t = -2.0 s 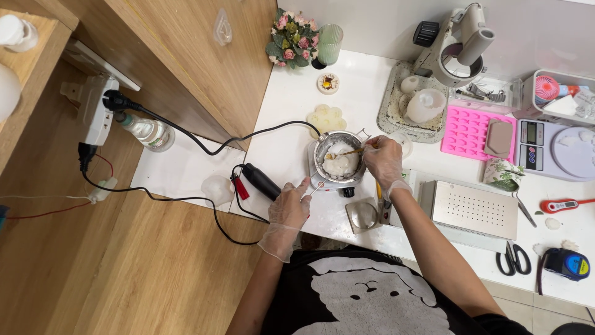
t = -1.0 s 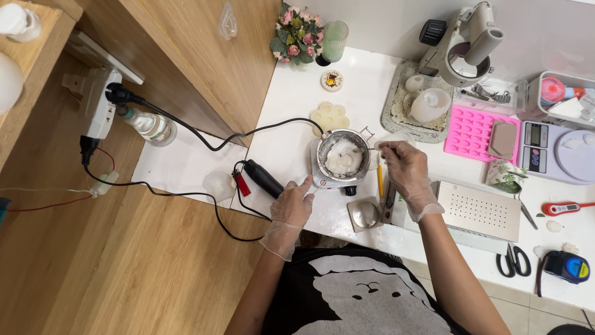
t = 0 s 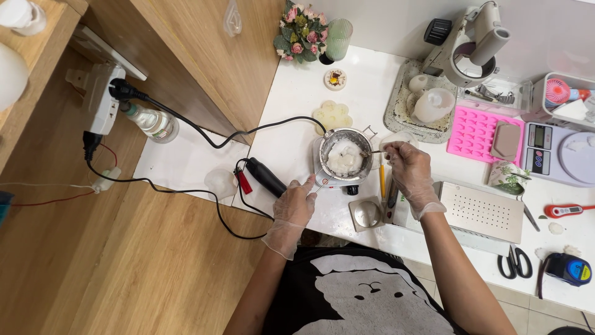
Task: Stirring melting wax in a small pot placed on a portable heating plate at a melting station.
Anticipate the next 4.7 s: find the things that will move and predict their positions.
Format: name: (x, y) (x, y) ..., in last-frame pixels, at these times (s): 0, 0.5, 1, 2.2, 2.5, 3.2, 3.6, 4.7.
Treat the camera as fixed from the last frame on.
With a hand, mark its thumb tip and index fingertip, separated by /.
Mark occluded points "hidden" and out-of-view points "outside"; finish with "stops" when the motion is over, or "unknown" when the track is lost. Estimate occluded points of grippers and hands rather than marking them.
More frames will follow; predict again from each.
thin gold stirring spoon: (375, 152) (374, 151) (360, 160) (381, 155) (381, 156) (386, 146) (380, 144) (368, 159)
left hand: (314, 195)/(313, 176) (315, 196)/(313, 177) (315, 197)/(312, 177) (325, 196)/(325, 178) (325, 195)/(323, 177) (325, 198)/(323, 181) (324, 195)/(320, 175) (324, 193)/(318, 174)
right hand: (388, 149)/(385, 148) (391, 147)/(385, 147) (368, 162)/(366, 162) (387, 152)/(388, 152) (390, 147)/(392, 148) (396, 143)/(395, 145) (394, 147)/(391, 143) (393, 162)/(386, 161)

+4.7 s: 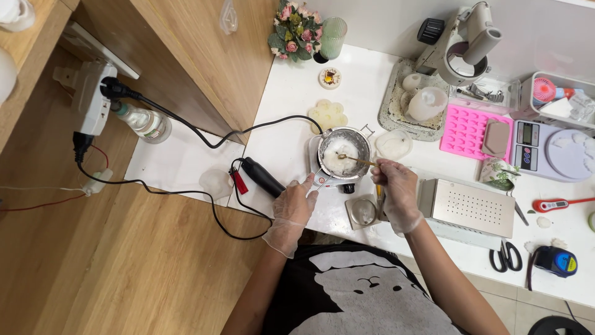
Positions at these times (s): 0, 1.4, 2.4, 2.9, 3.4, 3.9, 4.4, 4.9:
thin gold stirring spoon: (361, 160) (366, 154) (351, 142) (350, 141) (351, 141) (352, 140) (348, 141) (345, 140)
right hand: (385, 163)/(378, 162) (390, 157)/(383, 155) (359, 146)/(355, 142) (358, 146)/(355, 143) (358, 147)/(355, 141) (358, 145)/(356, 139) (355, 145)/(353, 141) (353, 146)/(350, 141)

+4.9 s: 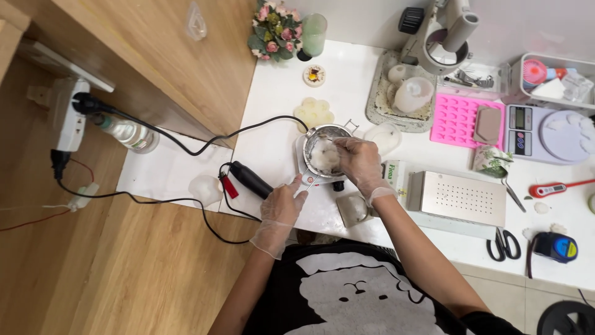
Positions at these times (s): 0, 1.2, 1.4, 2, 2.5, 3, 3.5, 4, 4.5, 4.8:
left hand: (307, 195)/(301, 176) (308, 194)/(300, 176) (308, 193)/(299, 175) (306, 193)/(299, 175) (305, 192)/(299, 174) (306, 193)/(299, 175) (306, 192)/(299, 174) (303, 191)/(298, 173) (303, 184)/(298, 167) (310, 185)/(308, 169)
right hand: (340, 146)/(337, 142) (338, 142)/(333, 140) (335, 144)/(331, 143) (327, 133)/(329, 140) (325, 135)/(326, 143) (329, 132)/(331, 143) (328, 136)/(328, 148) (342, 130)/(340, 140) (344, 122)/(341, 134) (345, 135)/(342, 134)

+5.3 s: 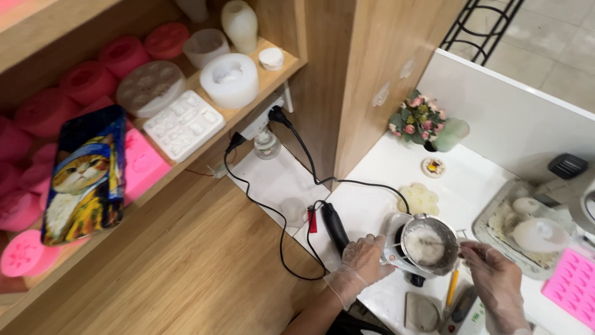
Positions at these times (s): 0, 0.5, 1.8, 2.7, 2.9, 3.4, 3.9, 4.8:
thin gold stirring spoon: (457, 247) (458, 241) (458, 275) (464, 244) (458, 241) (471, 250) (459, 253) (465, 257)
right hand: (464, 251)/(460, 246) (472, 252)/(469, 244) (475, 283)/(471, 279) (478, 250)/(474, 247) (473, 239)/(469, 238) (495, 252)/(484, 251) (476, 255)/(467, 253) (495, 265)/(485, 263)

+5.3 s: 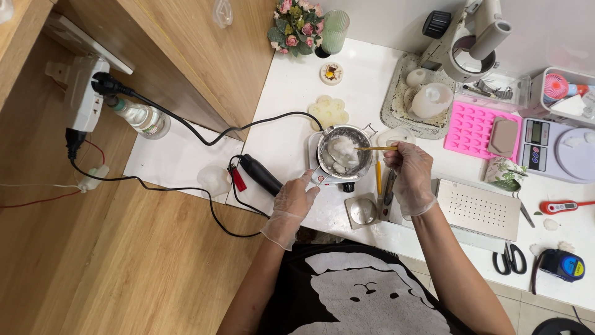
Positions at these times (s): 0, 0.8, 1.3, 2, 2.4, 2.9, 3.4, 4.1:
thin gold stirring spoon: (376, 148) (375, 147) (372, 146) (343, 164) (360, 155) (339, 160) (361, 148) (359, 147)
right hand: (401, 143)/(393, 146) (401, 143)/(393, 145) (384, 147)/(377, 145) (352, 189)/(341, 173) (372, 161)/(368, 153) (347, 190)/(335, 173) (393, 150)/(385, 148) (386, 142)/(386, 144)

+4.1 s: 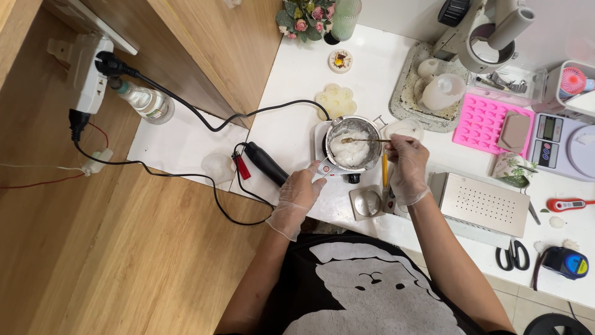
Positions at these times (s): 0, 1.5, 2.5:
right hand: (396, 136)/(396, 139) (399, 129)/(393, 136) (376, 157)/(373, 151)

